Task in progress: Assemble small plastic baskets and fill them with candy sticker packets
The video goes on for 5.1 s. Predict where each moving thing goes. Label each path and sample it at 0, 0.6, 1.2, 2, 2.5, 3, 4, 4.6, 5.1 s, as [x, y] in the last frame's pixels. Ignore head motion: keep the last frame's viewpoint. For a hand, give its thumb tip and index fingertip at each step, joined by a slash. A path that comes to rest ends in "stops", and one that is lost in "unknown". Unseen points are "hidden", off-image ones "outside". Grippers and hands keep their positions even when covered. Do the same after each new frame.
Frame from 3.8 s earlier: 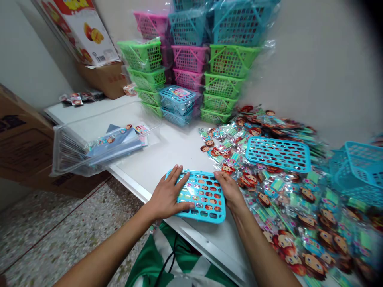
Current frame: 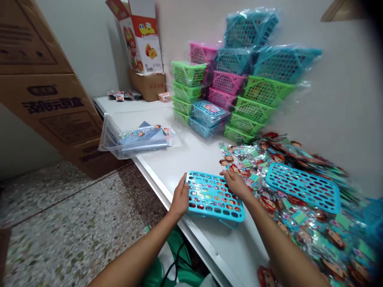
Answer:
blue plastic basket with perforated lid: [214, 197] [213, 193] [213, 194] [213, 196] [226, 219] [226, 220] [232, 217] stops
left hand: [188, 182]/[187, 173] [188, 180]/[188, 172] [193, 173]/[194, 170] [199, 176]/[203, 171] [215, 206]/[219, 191] [239, 237]/[254, 206] [238, 234]/[252, 210] [240, 234]/[251, 209] [240, 238]/[252, 210]
right hand: [225, 171]/[221, 175] [225, 170]/[225, 175] [220, 173]/[220, 173] [215, 177]/[212, 175] [221, 175]/[220, 168] [227, 168]/[225, 160] [262, 226]/[252, 227] [258, 226]/[251, 228] [259, 230]/[257, 226]

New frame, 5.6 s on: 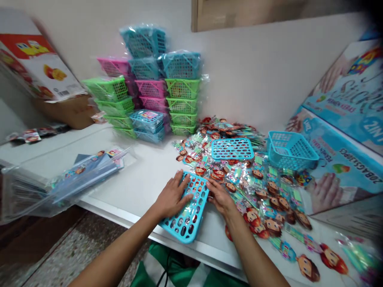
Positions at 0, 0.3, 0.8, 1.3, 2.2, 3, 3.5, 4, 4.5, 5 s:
blue plastic basket with perforated lid: [187, 207] [185, 207] [186, 208] [186, 210] [184, 205] [186, 204] [183, 195] stops
left hand: [193, 195]/[189, 176] [176, 180]/[176, 191] [176, 181]/[177, 188] [191, 225]/[195, 184] [194, 247]/[210, 230] [181, 217]/[176, 193] [182, 210]/[175, 182] [172, 191]/[167, 179] [175, 221]/[177, 189] [176, 218]/[177, 188]
right hand: [207, 182]/[204, 179] [206, 180]/[203, 180] [182, 169]/[182, 165] [180, 170]/[184, 173] [181, 171]/[186, 174] [187, 179]/[182, 170] [181, 180]/[182, 172] [184, 191]/[183, 178] [186, 216]/[173, 198] [182, 215]/[173, 197]

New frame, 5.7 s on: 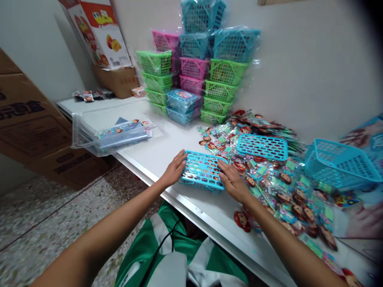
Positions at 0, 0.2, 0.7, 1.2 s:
left hand: [186, 160]/[187, 153] [189, 154]/[189, 149] [186, 150]/[189, 152] [157, 152]/[163, 153]
right hand: [219, 173]/[216, 161] [215, 165]/[214, 155] [214, 156]/[214, 163] [222, 152]/[219, 154]

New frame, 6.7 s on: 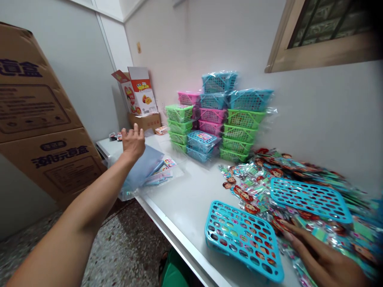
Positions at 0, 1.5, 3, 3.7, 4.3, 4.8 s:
blue plastic basket with perforated lid: [242, 239] [242, 239] [242, 239] [242, 239] [244, 247] [223, 226]
clear plastic bag: [139, 161] [194, 225] [196, 214] [191, 213] [184, 212] [183, 208]
left hand: [143, 136]/[142, 131] [194, 233]/[192, 233] [182, 204]/[182, 206] [177, 203]/[178, 196] [195, 238]/[198, 229] unknown
right hand: [287, 242]/[279, 221] [207, 230]/[203, 223] [224, 231]/[221, 220] [215, 221]/[214, 212] [245, 225]/[245, 228] [247, 234]/[230, 225]

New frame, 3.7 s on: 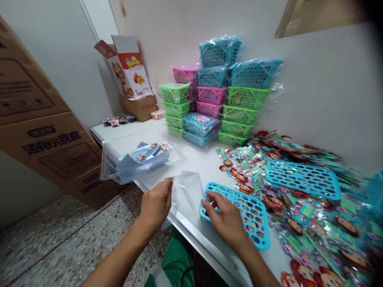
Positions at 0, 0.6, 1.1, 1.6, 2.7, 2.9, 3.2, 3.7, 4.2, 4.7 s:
blue plastic basket with perforated lid: [237, 214] [235, 223] [216, 206] [228, 214] [232, 257] [230, 257] [226, 258] [230, 256] [222, 256] [224, 259]
clear plastic bag: [184, 195] [179, 194] [178, 191] [178, 187] [193, 197] [192, 202] [200, 196] [197, 189] [198, 196] [198, 197]
left hand: [170, 186]/[172, 180] [190, 217]/[194, 209] unknown
right hand: [208, 202]/[207, 193] [237, 205]/[237, 207] [238, 212]/[223, 204] [253, 217]/[232, 199] [254, 252]/[228, 214] [247, 254]/[231, 209] [243, 258]/[228, 214] [245, 249]/[231, 217] [239, 245]/[228, 221] [240, 242]/[229, 220]

